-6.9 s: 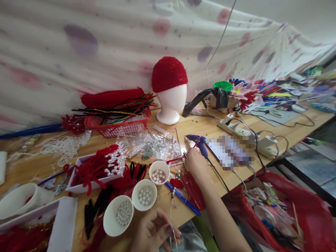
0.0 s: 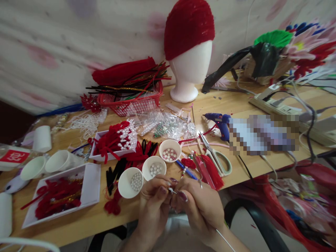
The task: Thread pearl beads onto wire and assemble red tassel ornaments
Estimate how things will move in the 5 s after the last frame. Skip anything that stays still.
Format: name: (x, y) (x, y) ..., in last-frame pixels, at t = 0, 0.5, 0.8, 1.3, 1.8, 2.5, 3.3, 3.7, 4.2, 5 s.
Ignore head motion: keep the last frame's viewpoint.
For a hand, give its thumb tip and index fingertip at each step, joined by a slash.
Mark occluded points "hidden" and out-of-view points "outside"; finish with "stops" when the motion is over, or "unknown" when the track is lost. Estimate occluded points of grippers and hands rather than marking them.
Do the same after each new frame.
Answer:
red tassel ornament with pearls and white cord: (197, 168) (197, 167) (196, 167) (198, 170) (197, 170) (196, 169) (195, 169) (196, 168) (198, 169) (187, 172)
thin threading wire: (222, 236) (224, 234) (236, 236) (210, 214) (219, 224) (206, 222) (209, 222) (207, 216) (220, 229) (207, 208)
left hand: (169, 188)/(167, 187) (172, 188)/(171, 188) (165, 199)/(166, 199) (173, 195)/(177, 192) (175, 195)/(172, 197) (170, 198)/(169, 202) (167, 198)/(164, 202) (167, 198)/(164, 202) (135, 182)/(139, 187) (92, 176)/(87, 181)
right hand: (177, 192)/(176, 212) (177, 191)/(176, 209) (201, 205)/(179, 204) (173, 192)/(174, 208) (178, 191)/(178, 205) (176, 197)/(170, 206) (173, 198)/(171, 204) (172, 195)/(172, 202) (175, 182)/(176, 188) (183, 174)/(184, 175)

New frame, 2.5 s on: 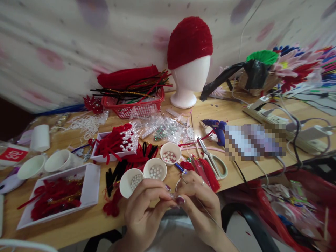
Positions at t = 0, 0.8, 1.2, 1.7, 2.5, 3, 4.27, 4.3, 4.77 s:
red tassel ornament with pearls and white cord: (196, 169) (196, 170) (197, 169) (198, 169) (188, 172) (184, 173) (194, 179) (194, 179) (184, 184)
thin threading wire: (207, 212) (210, 213) (208, 209) (219, 221) (206, 206) (195, 203) (199, 125) stops
left hand: (173, 195)/(171, 200) (170, 196)/(166, 201) (170, 195)/(167, 200) (141, 180)/(144, 186) (109, 171)/(98, 177) (103, 169)/(91, 179) (131, 177)/(126, 171) (134, 177)/(129, 171) (120, 174)/(111, 170)
right hand: (179, 195)/(173, 204) (176, 195)/(173, 202) (175, 193)/(174, 200) (177, 182)/(177, 188) (183, 176)/(184, 176) (179, 176)/(184, 178) unknown

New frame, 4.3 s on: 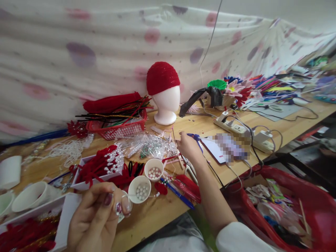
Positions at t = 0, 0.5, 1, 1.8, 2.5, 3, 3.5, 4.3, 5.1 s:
red tassel ornament with pearls and white cord: (168, 188) (160, 193) (184, 186) (173, 193) (182, 187) (178, 185) (171, 188) (164, 178) (152, 167)
left hand: (114, 194)/(110, 190) (101, 193)/(93, 191) unknown
right hand: (172, 141)/(172, 139) (152, 196)/(154, 205) (171, 171)/(173, 181) (165, 192)/(165, 201) (166, 189)/(165, 191) (163, 190)/(163, 193) (156, 192)/(158, 194) (160, 184)/(159, 165) (160, 191)/(159, 178)

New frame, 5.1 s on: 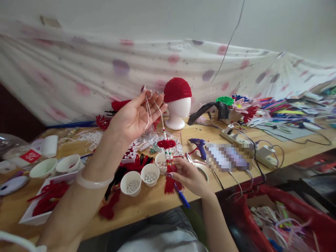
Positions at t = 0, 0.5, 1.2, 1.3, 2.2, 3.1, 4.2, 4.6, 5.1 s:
red tassel ornament with pearls and white cord: (167, 148) (154, 132) (145, 131) (145, 130) (147, 133) (143, 125) (113, 117) (70, 186) (112, 189)
left hand: (144, 92)/(146, 93) (137, 62)/(147, 54) (130, 62)/(132, 53) (128, 64)/(127, 55) (132, 73)/(131, 75) (130, 58)/(133, 56) (66, 18)/outside (31, 104)/(14, 113) (116, 167)/(115, 172)
right hand: (169, 173)/(168, 165) (156, 144)/(155, 135) (142, 135)/(142, 139) (142, 135)/(143, 139) (146, 136)/(150, 142) (142, 148)/(141, 135) (169, 155)/(165, 150) (157, 178)/(154, 165) (152, 182)/(147, 159)

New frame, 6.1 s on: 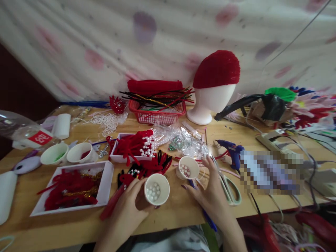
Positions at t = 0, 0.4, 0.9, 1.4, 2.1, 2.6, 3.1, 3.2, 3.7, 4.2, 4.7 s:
red tassel ornament with pearls and white cord: (121, 189) (121, 189) (121, 189) (121, 189) (132, 193) (151, 198) (193, 203) (190, 201) (190, 203) (192, 220) (186, 218)
paper cup of small white pearls: (156, 200) (166, 194) (180, 173) (181, 173) (191, 177) (191, 177) hidden hidden hidden hidden hidden
paper cup of large white pearls: (156, 190) (168, 183) (182, 165) stops
paper cup of pinkish pearls: (188, 169) (196, 170) (206, 164) (207, 167) (207, 167) (207, 167) (207, 167) (207, 167) (207, 167) (207, 167) hidden
blue pen: (207, 216) (207, 216) (207, 216) (217, 201) (221, 186) (221, 186) (221, 186) (221, 186) hidden hidden hidden
left hand: (151, 201)/(151, 180) (163, 192)/(162, 175) (181, 174)/(175, 162) (177, 176)/(172, 162) (172, 168)/(169, 165) (179, 160)/(175, 163) (179, 168)/(178, 178) (168, 165)/(168, 182) (163, 178)/(163, 183) (126, 210)/(124, 200) (144, 196)/(151, 188)
right hand: (186, 180)/(206, 155) (190, 175)/(204, 154) (201, 171)/(215, 153) (210, 189)/(212, 196) (234, 180)/(229, 177) (167, 191)/(162, 194) (200, 189)/(195, 195) (199, 191)/(196, 196) (190, 199)/(186, 192) (184, 173)/(178, 180) (186, 165)/(182, 171)

